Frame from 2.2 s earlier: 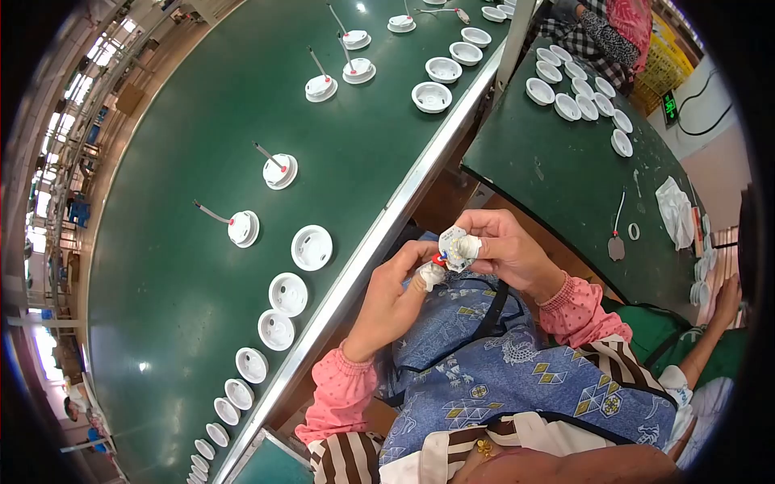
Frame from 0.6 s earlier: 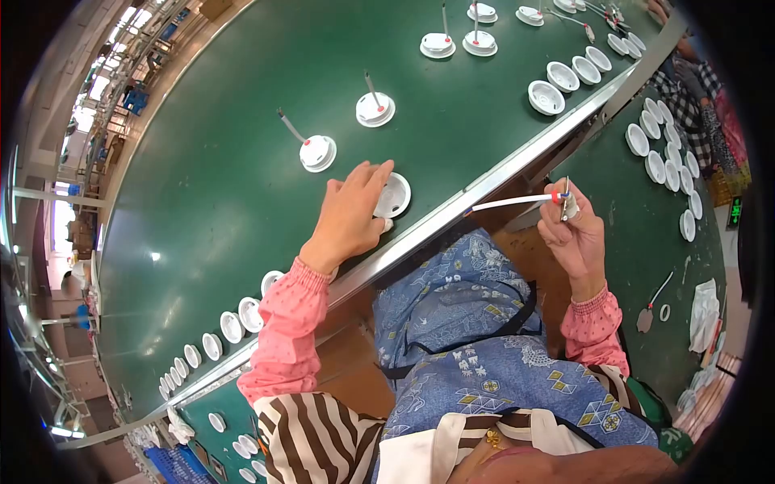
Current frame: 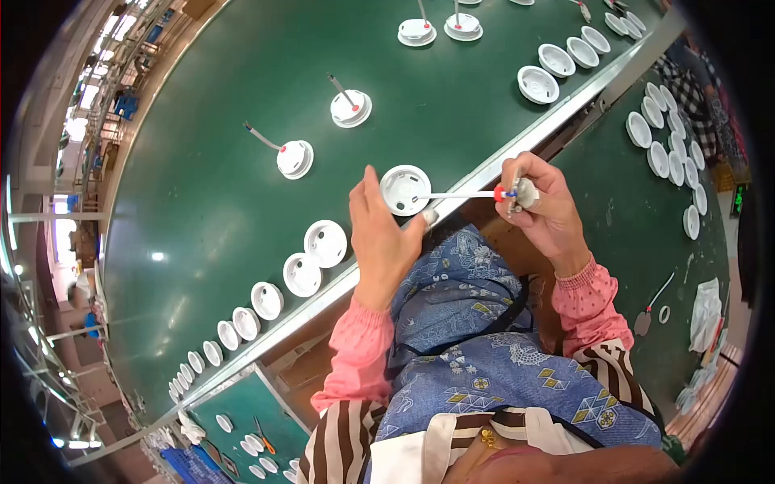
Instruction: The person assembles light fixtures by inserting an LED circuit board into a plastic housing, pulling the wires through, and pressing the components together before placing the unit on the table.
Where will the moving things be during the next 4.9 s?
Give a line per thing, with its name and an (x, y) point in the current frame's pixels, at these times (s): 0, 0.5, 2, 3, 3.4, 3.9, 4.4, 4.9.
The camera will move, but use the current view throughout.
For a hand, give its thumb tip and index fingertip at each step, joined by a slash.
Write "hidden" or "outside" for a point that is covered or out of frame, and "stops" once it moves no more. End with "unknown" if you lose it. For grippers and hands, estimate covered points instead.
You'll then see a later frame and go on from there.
LED circuit board with white cable: (516, 194) (466, 202) (475, 249) (426, 289) (405, 294) (387, 290) (378, 288) (386, 293)
round white plastic housing: (404, 190) (411, 202) (465, 243) (420, 295) (400, 293) (387, 289) (379, 290) (387, 293)
left hand: (421, 213)/(371, 170) (413, 235)/(383, 173) (441, 268)/(451, 266) (395, 317)/(410, 311) (403, 323)/(388, 277) (391, 316)/(379, 275) (375, 295)/(372, 273) (379, 297)/(378, 276)
right hand: (525, 188)/(512, 182) (469, 198)/(461, 195) (490, 270)/(483, 240) (418, 322)/(392, 282) (409, 306)/(363, 269) (412, 289)/(400, 285) (400, 283)/(391, 267) (397, 288)/(383, 271)

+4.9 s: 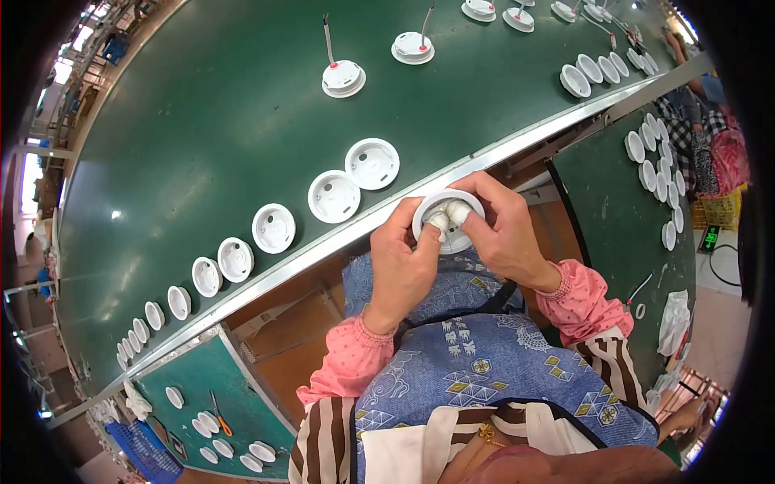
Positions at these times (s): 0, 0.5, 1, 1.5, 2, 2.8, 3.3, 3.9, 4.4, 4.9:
LED circuit board with white cable: (448, 220) (457, 233) (493, 214) hidden hidden hidden hidden (463, 176) (452, 181) (453, 190)
round white plastic housing: (448, 221) (458, 234) (489, 215) (475, 218) (484, 202) (496, 212) (508, 178) (471, 176) (464, 183) (463, 191)
left hand: (437, 225)/(439, 203) (442, 238)/(434, 207) (452, 238)/(465, 224) (455, 239)/(468, 229) (442, 227)/(458, 235) (464, 194)/(468, 222) (431, 184)/(427, 156) (451, 211)/(435, 154) (436, 198)/(424, 153) (441, 200)/(439, 165)
right hand: (464, 214)/(451, 195) (468, 225)/(461, 211) (490, 211)/(468, 194) (467, 215)/(459, 198) (491, 176)/(464, 189) (465, 198)/(451, 201) (484, 164)/(475, 172) (483, 173)/(464, 137) (465, 182)/(455, 159) (467, 189)/(463, 170)

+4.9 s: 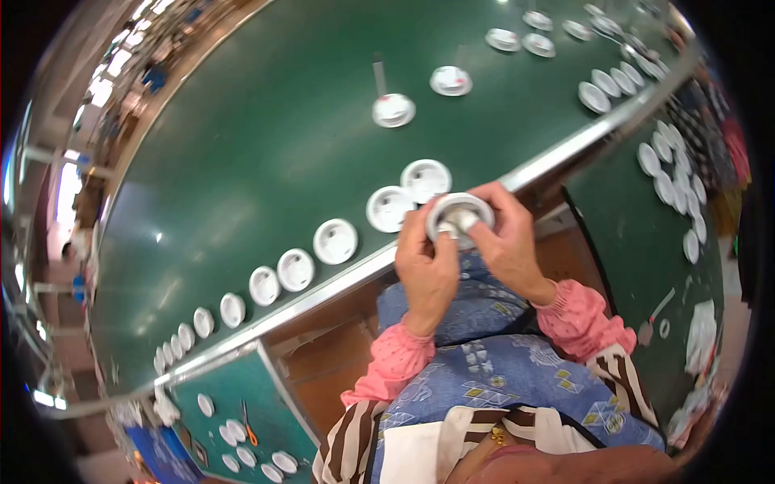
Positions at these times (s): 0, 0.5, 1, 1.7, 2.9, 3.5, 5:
LED circuit board with white cable: (459, 220) (438, 232) hidden hidden hidden hidden hidden
round white plastic housing: (460, 220) (480, 191) (276, 142) (326, 137) (363, 123) stops
left hand: (450, 230)/(447, 200) (416, 253)/(407, 218) (270, 148)/(267, 127) (387, 166)/(407, 142) outside (544, 404)/(541, 378) (551, 290)/(553, 287)
right hand: (471, 219)/(467, 203) (452, 225)/(448, 203) (459, 245)/(447, 236) (559, 258)/(553, 249) (532, 266)/(527, 256) (604, 306)/(607, 298) (653, 292)/(665, 287)

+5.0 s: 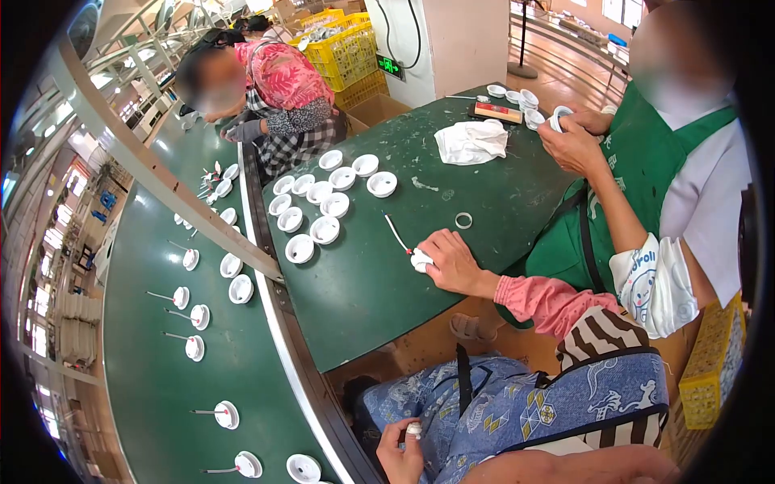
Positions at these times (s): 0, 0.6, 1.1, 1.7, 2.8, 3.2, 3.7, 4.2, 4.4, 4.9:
LED circuit board with white cable: (423, 259) (423, 259) (421, 259) hidden (378, 408) (378, 407) (386, 416) (377, 399) (380, 391) (388, 364)
left hand: (413, 427)/(412, 418) (425, 423)/(425, 416) (423, 425)/(423, 417) (383, 390)/(371, 365) (379, 430)/(381, 421) (381, 427)/(367, 419) (381, 435)/(389, 431) (374, 442)/(367, 435) (377, 442)/(378, 438) (394, 431)/(395, 427)
right hand: (429, 262)/(423, 245) (417, 182)/(414, 166) (428, 263)/(419, 246) (398, 359)/(374, 354) (372, 412)/(366, 413) (368, 410)/(368, 413) (384, 420)/(379, 421) (370, 408)/(367, 408) (374, 396)/(373, 397) (388, 365)/(380, 367)

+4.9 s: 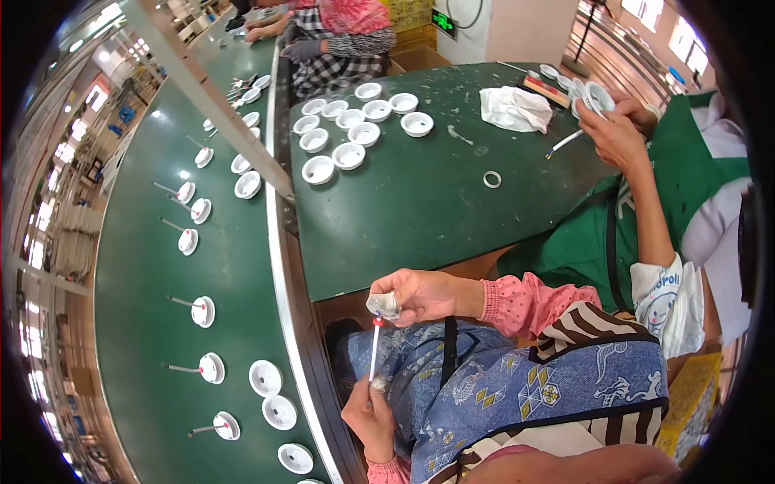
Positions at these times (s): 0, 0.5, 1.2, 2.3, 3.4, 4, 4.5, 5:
LED circuit board with white cable: (384, 305) (492, 141) (369, 332) (316, 359) (317, 368) (327, 422) (306, 419) (314, 427)
round white plastic housing: (280, 413) (280, 413) (280, 413) (261, 408) (279, 417) (290, 425) (305, 426) (312, 424)
left hand: (373, 380)/(375, 376) (383, 367)/(387, 363) (372, 365)/(369, 350) (289, 416)/(235, 405) (303, 425)/(251, 416) (318, 431)/(262, 424) (329, 432)/(274, 424) (338, 432)/(279, 413)
right hand: (385, 304)/(375, 305) (489, 149)/(485, 140) (368, 330)/(362, 331) (313, 357)/(311, 356) (311, 368)/(309, 364) (324, 425)/(323, 414) (316, 413)/(300, 417) (324, 416)/(306, 426)

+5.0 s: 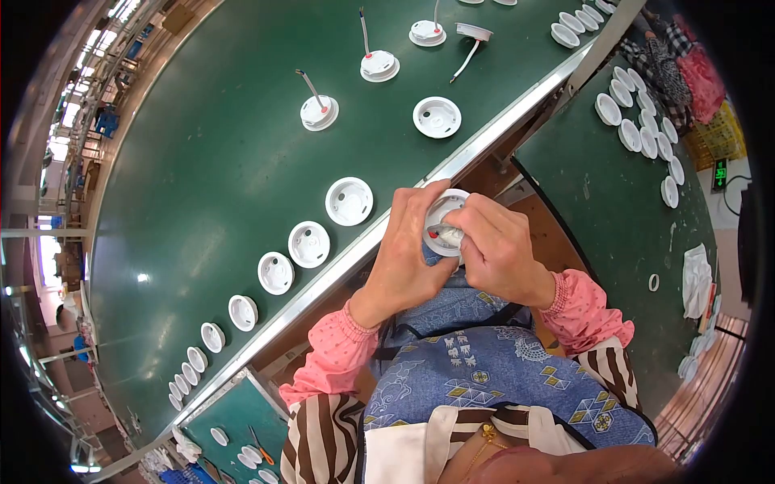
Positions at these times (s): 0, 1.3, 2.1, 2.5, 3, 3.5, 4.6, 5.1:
LED circuit board with white cable: (452, 229) (403, 282) hidden hidden (422, 267) (419, 277) (411, 275) (402, 283)
round white plastic housing: (449, 223) (393, 288) (427, 270) (428, 272) (416, 267) (411, 271) (411, 276) (402, 283)
left hand: (444, 254)/(448, 181) (376, 304)/(390, 298) (418, 291)/(428, 286) (412, 289)/(423, 283) (399, 292)/(395, 254) (415, 293)/(397, 254) (408, 283)/(403, 260) (398, 293)/(383, 265)
right hand: (467, 232)/(456, 220) (400, 306)/(365, 282) (411, 271)/(407, 259) (408, 269)/(407, 261) (424, 293)/(397, 243) (437, 277)/(425, 269) (425, 268)/(415, 257) (414, 280)/(408, 266)

